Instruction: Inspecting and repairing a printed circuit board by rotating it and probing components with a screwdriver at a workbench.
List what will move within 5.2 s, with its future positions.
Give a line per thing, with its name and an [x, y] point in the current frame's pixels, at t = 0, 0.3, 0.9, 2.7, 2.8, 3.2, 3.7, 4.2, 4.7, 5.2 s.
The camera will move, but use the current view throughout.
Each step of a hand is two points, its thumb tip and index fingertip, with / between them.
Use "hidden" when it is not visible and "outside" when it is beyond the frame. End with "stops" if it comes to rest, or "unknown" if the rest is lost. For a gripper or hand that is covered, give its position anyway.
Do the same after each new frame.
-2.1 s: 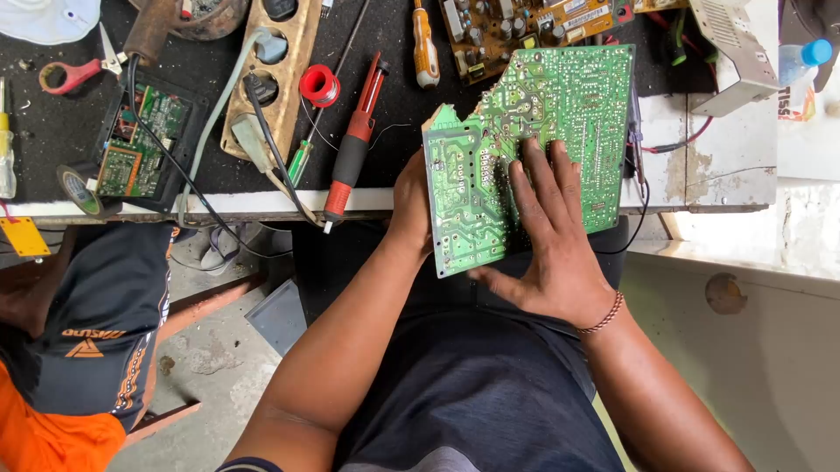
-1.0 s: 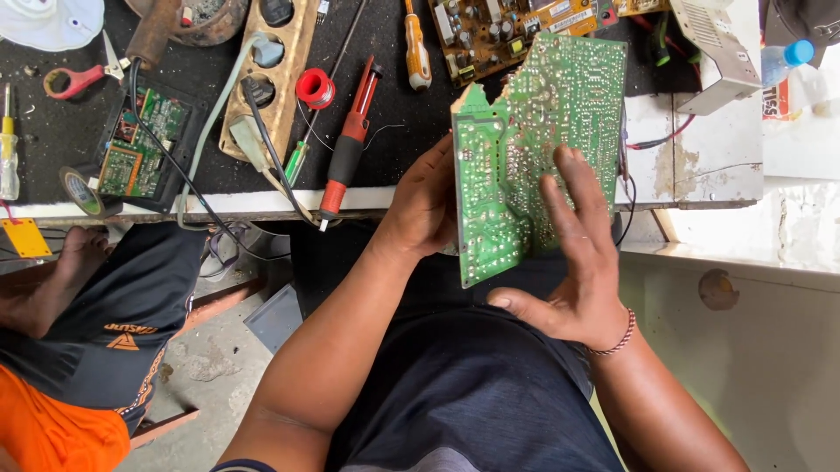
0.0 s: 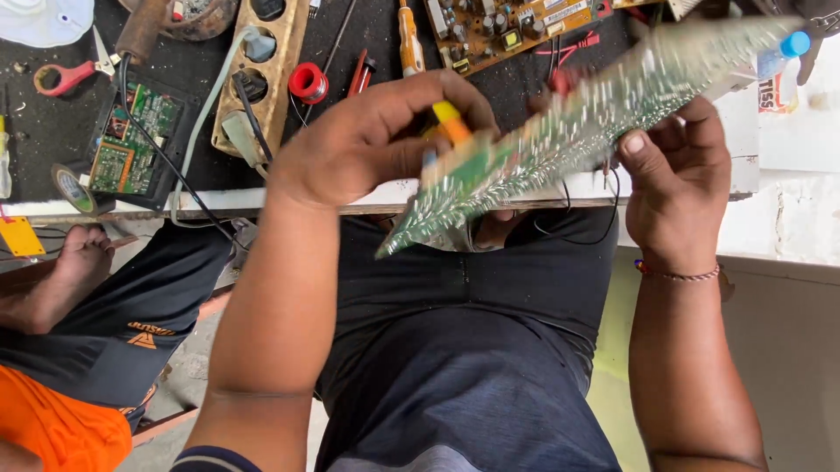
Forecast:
large brown and green circuit board: [577, 134] [566, 191] [484, 181] [484, 201] stops
yellow transformer: [449, 126] [442, 210] [424, 208] [419, 189] [419, 191] [421, 188] stops
clear purple tester screwdriver: [613, 137] [613, 137] [613, 137] [479, 289] [473, 283] [476, 278] [466, 281] [455, 281] [450, 266] [450, 268]
left hand: [445, 151]/[489, 127] [446, 238]/[473, 218] [415, 224]/[451, 218] [436, 210]/[415, 159] [435, 210]/[414, 160] [434, 202]/[415, 174] [437, 203]/[416, 165] [441, 206]/[416, 164] [444, 210]/[418, 164] [446, 211]/[419, 166]
right hand: [630, 142]/[668, 115] [633, 156]/[630, 129] [604, 154]/[619, 127] [490, 301]/[493, 278] [481, 294]/[472, 255] [489, 290]/[482, 245] [478, 287]/[466, 248] [470, 291]/[459, 251] [453, 273]/[459, 244] [452, 274]/[455, 242]

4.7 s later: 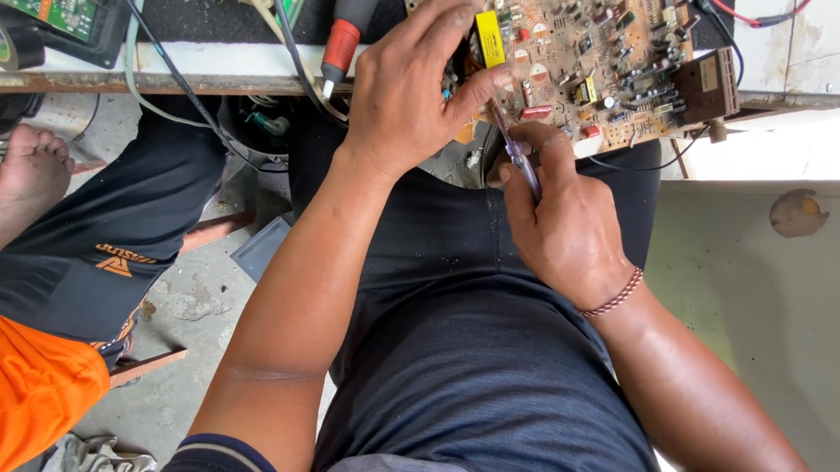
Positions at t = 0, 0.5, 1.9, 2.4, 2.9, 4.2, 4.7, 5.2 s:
large brown and green circuit board: [571, 59] [570, 59] [558, 47] stops
yellow transformer: [486, 42] [486, 44] [491, 44] [489, 40] [486, 33] outside [425, 21] [496, 138]
clear purple tester screwdriver: [517, 153] [517, 157] [538, 164] [515, 147] [510, 138] hidden hidden [616, 103]
left hand: [511, 74]/[480, 1] [512, 78]/[480, 5] [521, 84]/outside [521, 77]/outside [520, 63]/outside outside [382, 28]/outside [463, 105]/[531, 114]
right hand: [511, 171]/[520, 133] [510, 172]/[514, 131] [535, 185]/[532, 143] [506, 166]/[515, 128] [506, 145]/[503, 112] unknown

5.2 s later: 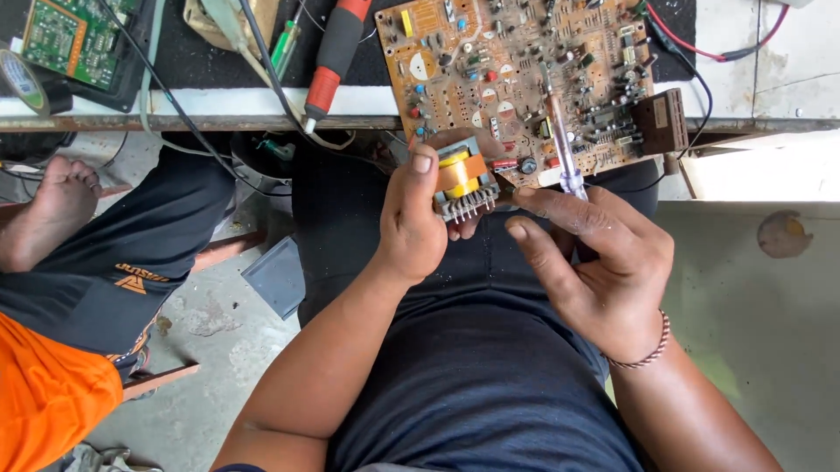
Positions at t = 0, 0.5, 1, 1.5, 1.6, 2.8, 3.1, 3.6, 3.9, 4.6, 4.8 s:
yellow transformer: [461, 177] [474, 186] [467, 185] [470, 181] [468, 180] [429, 163] [433, 164] [445, 181] [371, 142] [512, 204] [514, 205]
clear purple tester screwdriver: [563, 147] [528, 193] [550, 189] [547, 198] [572, 194] [516, 246] [514, 246] [535, 261] [550, 246] [587, 218] [591, 215]
left hand: [426, 151]/[495, 154] [443, 170]/[495, 162] [433, 169]/[488, 159] [435, 154]/[502, 171] [433, 145]/[511, 168] [385, 147]/[466, 141] [393, 153]/[452, 138] [398, 172]/[453, 147] [316, 141]/[394, 113] [467, 172]/[547, 198] [470, 175]/[547, 207]
right hand: [517, 223]/[526, 196] [501, 242]/[504, 213] [515, 241]/[515, 221] [510, 252]/[509, 237] [525, 248]/[528, 228] [516, 274]/[517, 223] [517, 276]/[512, 224] [541, 297]/[529, 246] [552, 279]/[552, 229] [520, 242]/[545, 174] [520, 239]/[542, 178]

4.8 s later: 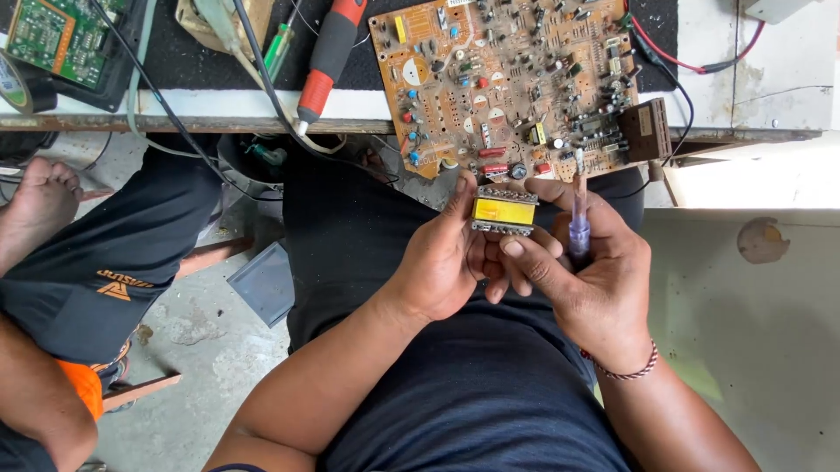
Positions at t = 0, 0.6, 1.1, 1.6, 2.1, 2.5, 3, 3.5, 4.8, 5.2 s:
yellow transformer: [504, 210] [506, 216] [506, 219] [493, 228] [490, 224] [497, 217] [512, 216] [555, 190] outside hidden
clear purple tester screwdriver: [579, 220] [585, 225] [585, 228] [569, 237] [569, 238] [577, 231] [588, 226] [623, 185] hidden hidden
left hand: [462, 181]/[537, 213] [466, 181]/[533, 203] [469, 183]/[530, 203] [479, 192]/[525, 193] [475, 193]/[520, 188] [481, 216]/[523, 175] [511, 238]/[502, 136] [512, 267]/[494, 127] unknown
right hand: [511, 243]/[532, 184] [509, 250]/[519, 186] [506, 254]/[519, 184] [495, 268]/[514, 209] [505, 258]/[518, 207] [516, 246]/[529, 201] [509, 265]/[540, 179] [544, 227]/[573, 167] outside unknown

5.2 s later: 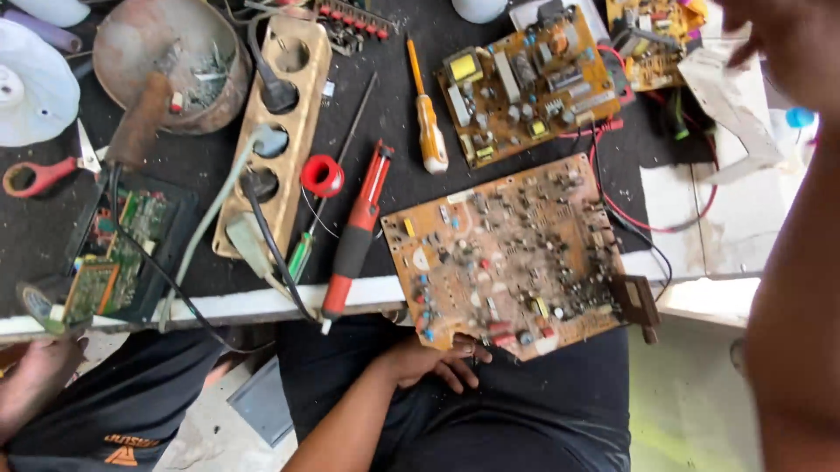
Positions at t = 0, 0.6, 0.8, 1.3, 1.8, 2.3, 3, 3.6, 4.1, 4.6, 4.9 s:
large brown and green circuit board: [505, 260] [507, 264] [508, 269] [510, 263] [508, 267] [504, 259] [508, 261] [510, 256] [509, 260] [516, 273] [520, 284]
clear purple tester screwdriver: hidden [684, 316] [675, 319] [666, 314] [662, 316] [666, 310] stops
left hand: [471, 344]/[487, 355] [430, 348]/[443, 332] [429, 344]/[432, 321] [441, 344]/[441, 315] [448, 349]/[446, 326] [461, 375]/[430, 368] [503, 335]/[500, 325] [534, 314]/[492, 312] [485, 340]/[492, 329] [486, 337]/[492, 323] [485, 334]/[492, 332]

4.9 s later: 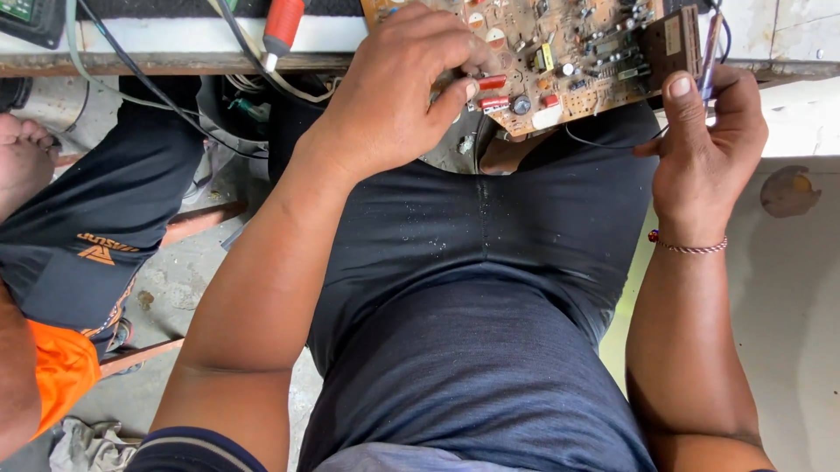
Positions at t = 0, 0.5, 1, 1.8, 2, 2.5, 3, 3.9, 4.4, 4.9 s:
left hand: [469, 79]/[479, 72] [461, 78]/[494, 71] [474, 73]/[497, 64] [484, 85]/[494, 67] [483, 83]/[496, 67] [472, 92]/[497, 68] [481, 87]/[482, 86] [500, 61]/[481, 75] [491, 89]/[494, 88] [479, 65]/[496, 80]

